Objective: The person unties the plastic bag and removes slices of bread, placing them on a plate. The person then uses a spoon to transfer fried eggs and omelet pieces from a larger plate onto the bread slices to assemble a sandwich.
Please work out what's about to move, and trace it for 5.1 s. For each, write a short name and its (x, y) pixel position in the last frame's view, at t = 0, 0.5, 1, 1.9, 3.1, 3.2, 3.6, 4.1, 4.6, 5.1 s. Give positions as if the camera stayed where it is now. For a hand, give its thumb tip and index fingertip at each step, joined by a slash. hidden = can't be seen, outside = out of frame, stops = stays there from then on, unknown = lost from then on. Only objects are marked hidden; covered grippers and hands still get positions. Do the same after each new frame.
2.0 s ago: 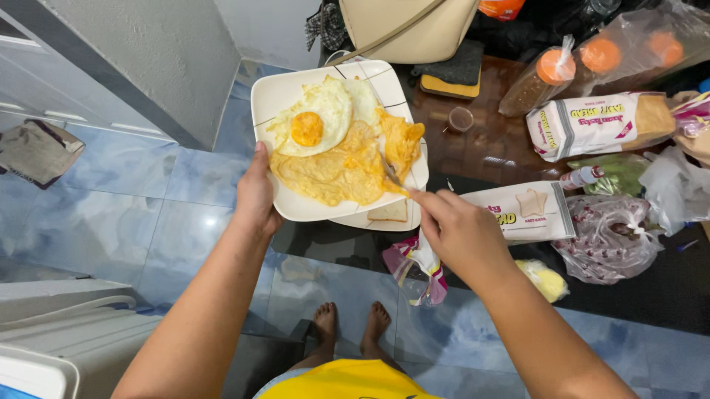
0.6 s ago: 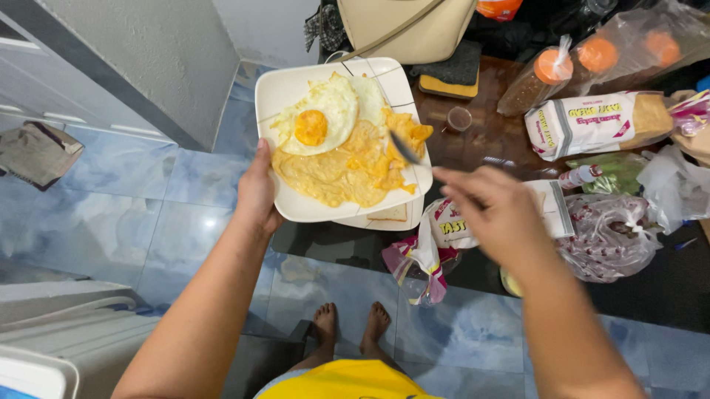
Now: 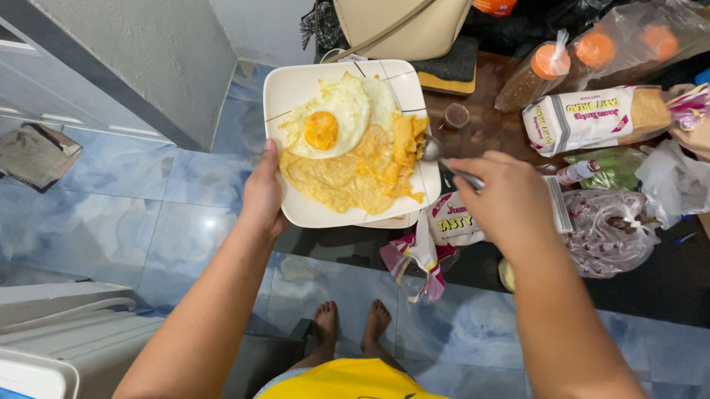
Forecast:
white square plate of eggs: (348, 143) (341, 141) (341, 142) (341, 143) (278, 136) (271, 137) (264, 140) stops
metal spoon: (446, 162) (437, 175) (438, 163) (436, 143) (410, 192) (407, 194) (415, 194) (419, 178) (409, 203) (410, 182)
folded omelet piece: (410, 139) (406, 148) (408, 143) (403, 123) (382, 191) stops
left hand: (271, 145)/(300, 140) (266, 141)/(294, 136) (265, 144)/(294, 139) (263, 150)/(291, 145) (203, 147)/(230, 141) (196, 151)/(224, 143) (189, 155)/(216, 145) stops
right hand: (457, 184)/(452, 166) (451, 193)/(451, 177) (457, 182)/(455, 165) (452, 160)/(449, 143) (426, 196)/(420, 188) (426, 197)/(420, 190) (431, 196)/(428, 191) (438, 185)/(438, 182) (431, 206)/(430, 205) (430, 191)/(431, 188)

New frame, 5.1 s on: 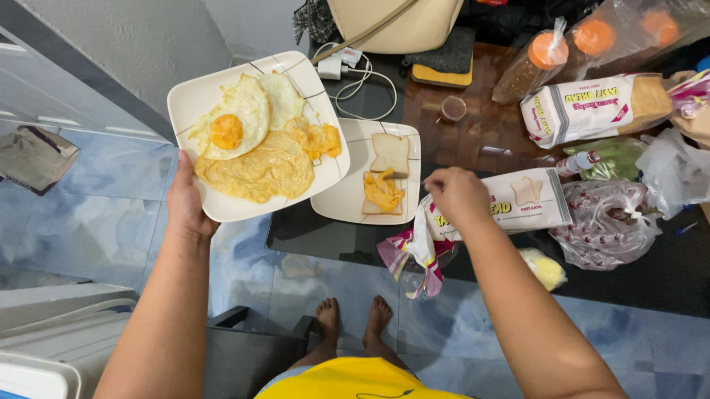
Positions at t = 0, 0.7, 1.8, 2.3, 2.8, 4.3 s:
white square plate of eggs: (257, 135) (261, 136) (262, 134) (264, 135) (266, 135) (319, 149)
metal spoon: (408, 177) (408, 177) (409, 177) (403, 188) (411, 185) (385, 151)
left hand: (183, 153)/(211, 142) (185, 154)/(212, 144) (186, 153)/(213, 141) (188, 152)/(215, 141) (188, 152)/(216, 142) (243, 152)/(272, 148)
right hand: (429, 185)/(430, 183) (430, 188)/(430, 185) (426, 187)/(425, 184) (418, 193)/(416, 189) (426, 191)/(427, 187) (400, 160)/(400, 147)

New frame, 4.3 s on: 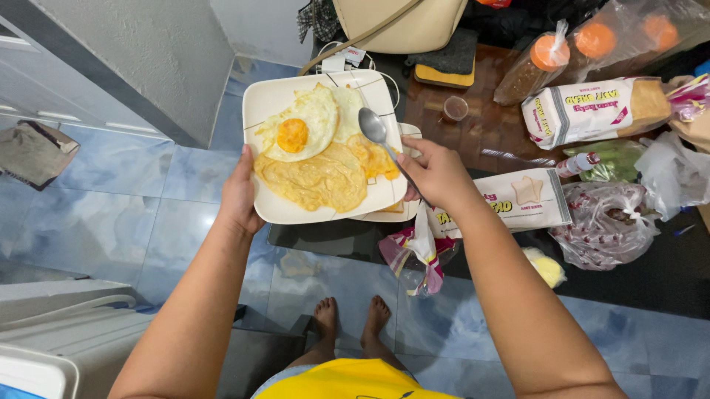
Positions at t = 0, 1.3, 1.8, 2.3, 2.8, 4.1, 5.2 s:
white square plate of eggs: (323, 146) (339, 144) (342, 144) (375, 167) (405, 196) (445, 178) (449, 176)
metal spoon: (388, 150) (440, 203) stops
white square plate for bread: (397, 206) (397, 206) (397, 206) (397, 206) (397, 206) (340, 176) (343, 167)
white and pink bread bag: (494, 205) (487, 211) (509, 183) (529, 175) stops
left hand: (247, 148)/(276, 144) (264, 140)/(292, 137) (266, 139)/(294, 138) (304, 154)/(335, 159) (340, 173)/(365, 184) (291, 199)/(289, 199) (295, 191)/(292, 192)
right hand: (403, 158)/(403, 145) (429, 240)/(425, 230) (489, 251)/(492, 248) (503, 204)/(494, 202) (471, 208)/(454, 201) (475, 218)/(469, 206) (462, 229)/(454, 228)

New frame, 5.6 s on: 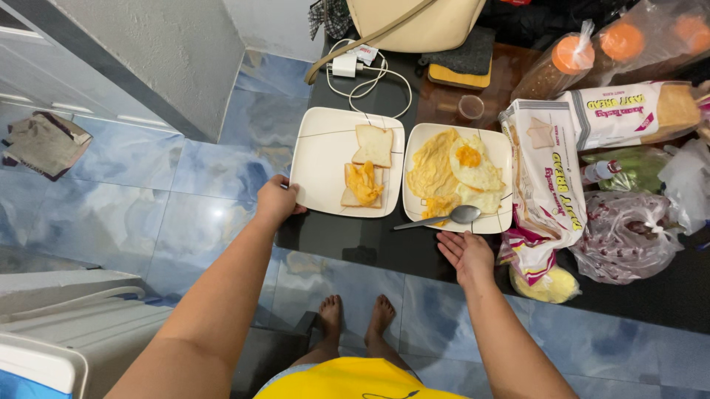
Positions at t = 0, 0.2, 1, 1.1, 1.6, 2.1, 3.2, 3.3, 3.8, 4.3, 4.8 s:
slice of white bread: (374, 144) (374, 144) (370, 139) (372, 140) (366, 138) (363, 148) (363, 180) stops
left hand: (297, 184)/(294, 185) (296, 185)/(293, 186) (293, 178)/(284, 181) (291, 172)/(282, 169) (334, 152)/(328, 140) (347, 154)/(344, 152) (359, 192)/(361, 177) (359, 193)/(365, 177) (364, 194)/(369, 180) (462, 258)/(472, 236) (528, 274)/(545, 253)
right hand: (469, 233)/(460, 232) (464, 231)/(453, 239) (387, 145)/(390, 121) (386, 146)/(391, 120) (384, 136)/(383, 124) (384, 143)/(387, 127) (378, 173)/(380, 162) (377, 173)/(381, 162) (439, 202)/(444, 187) (529, 268)/(550, 259) (572, 249)/(578, 242)

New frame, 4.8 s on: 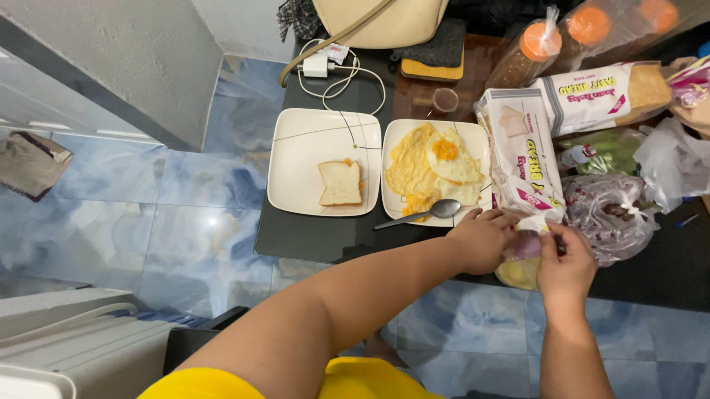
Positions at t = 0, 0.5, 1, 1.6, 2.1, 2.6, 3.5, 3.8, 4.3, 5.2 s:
white and pink bread bag: (521, 162) (520, 163) (522, 154) (511, 150) (529, 156) (525, 153) (526, 149) (526, 146) (524, 149) (539, 149)
left hand: (503, 261)/(518, 239) (503, 228)/(498, 225) (509, 225)/(509, 219) (509, 214)/(499, 188) (519, 213)/(518, 201) (516, 207)/(512, 195) (518, 208)/(512, 198) (518, 208)/(512, 196) (525, 210)/(519, 196) (506, 214)/(523, 183)
right hand: (544, 233)/(549, 226) (516, 243)/(518, 229) (504, 229)/(507, 215) (520, 222)/(525, 209) (505, 223)/(499, 218) (502, 215)/(500, 206) (500, 215)/(495, 212) (500, 218)/(495, 214) (501, 217)/(494, 213) (595, 202)/(590, 187)

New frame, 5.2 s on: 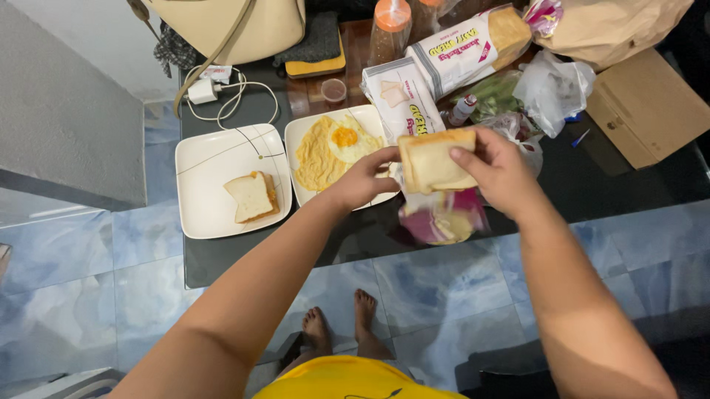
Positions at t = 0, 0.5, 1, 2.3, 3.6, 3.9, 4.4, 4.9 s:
metal spoon: (327, 207) (327, 207) (327, 207) (327, 207) (327, 207) (327, 207) (337, 209) (360, 182)
white and pink bread bag: (408, 117) (387, 140) stops
slice of white bread: (440, 162) (343, 161) (269, 158) (243, 150) (222, 157) stops
slice of white bread: (408, 164) (311, 164) (237, 166) (241, 172) (190, 204) (197, 207) (191, 211) (179, 210)
left hand: (397, 184)/(407, 151) (323, 166)/(321, 153) (249, 164)/(251, 155) (231, 166)/(225, 155) (182, 207)/(172, 195) (193, 215)/(172, 198) (195, 215)/(160, 195) (246, 249)/(230, 223)
right hand: (453, 151)/(450, 139) (358, 150)/(352, 142) (292, 154)/(293, 134) (257, 173)/(253, 123) (275, 223)/(276, 216) (324, 226)/(324, 233) (331, 219)/(347, 220) (385, 194)/(379, 184)

